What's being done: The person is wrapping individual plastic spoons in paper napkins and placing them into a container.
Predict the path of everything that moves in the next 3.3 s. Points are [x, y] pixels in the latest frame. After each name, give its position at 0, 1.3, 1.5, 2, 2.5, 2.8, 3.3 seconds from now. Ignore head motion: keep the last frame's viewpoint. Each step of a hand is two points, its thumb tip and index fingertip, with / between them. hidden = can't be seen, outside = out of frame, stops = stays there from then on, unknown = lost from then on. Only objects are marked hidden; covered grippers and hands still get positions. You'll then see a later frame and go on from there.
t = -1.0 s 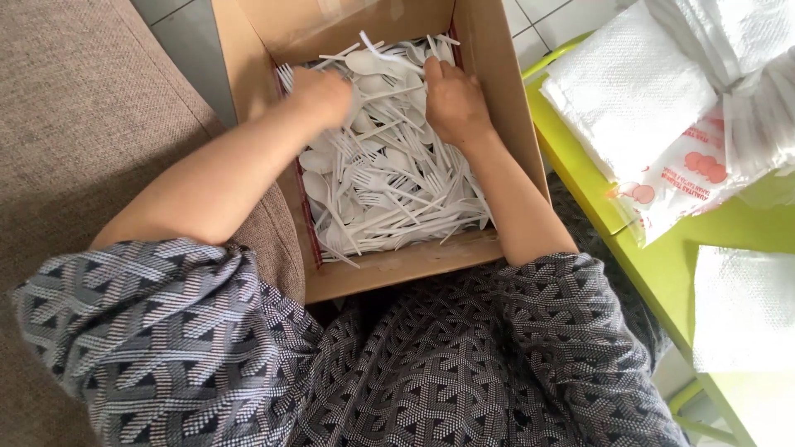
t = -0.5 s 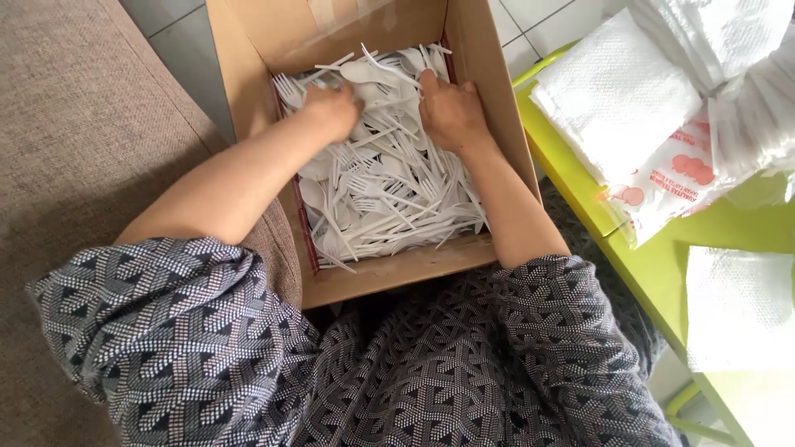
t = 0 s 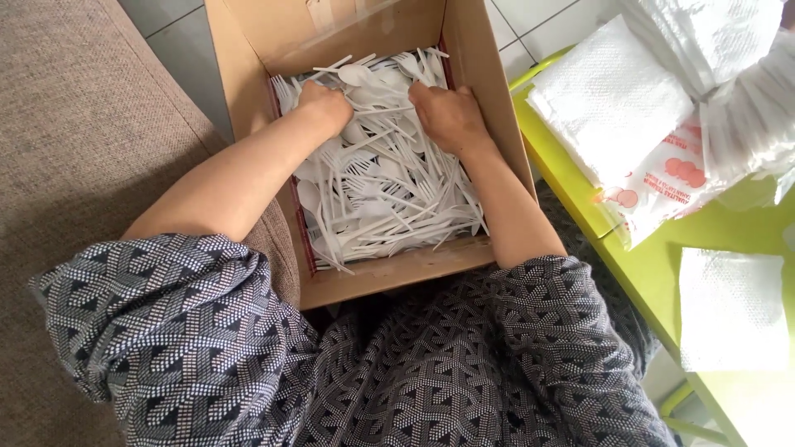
white plastic spoon and fork set: [383, 84] [394, 83] [396, 72] [404, 73] [515, 163] [589, 222] [724, 331]
left hand: [335, 112]/[333, 114] [391, 66]/[396, 58] [389, 36]/[400, 33] [398, 61]/[405, 45] [528, 127]/[522, 127] [696, 262]/[693, 255] [696, 306]/[720, 323]
right hand: [416, 100]/[421, 98] [405, 107]/[408, 113] [400, 99]/[399, 103] [416, 92]/[411, 97] [534, 152]/[536, 150] [672, 268]/[686, 268] [745, 387]/[756, 382]

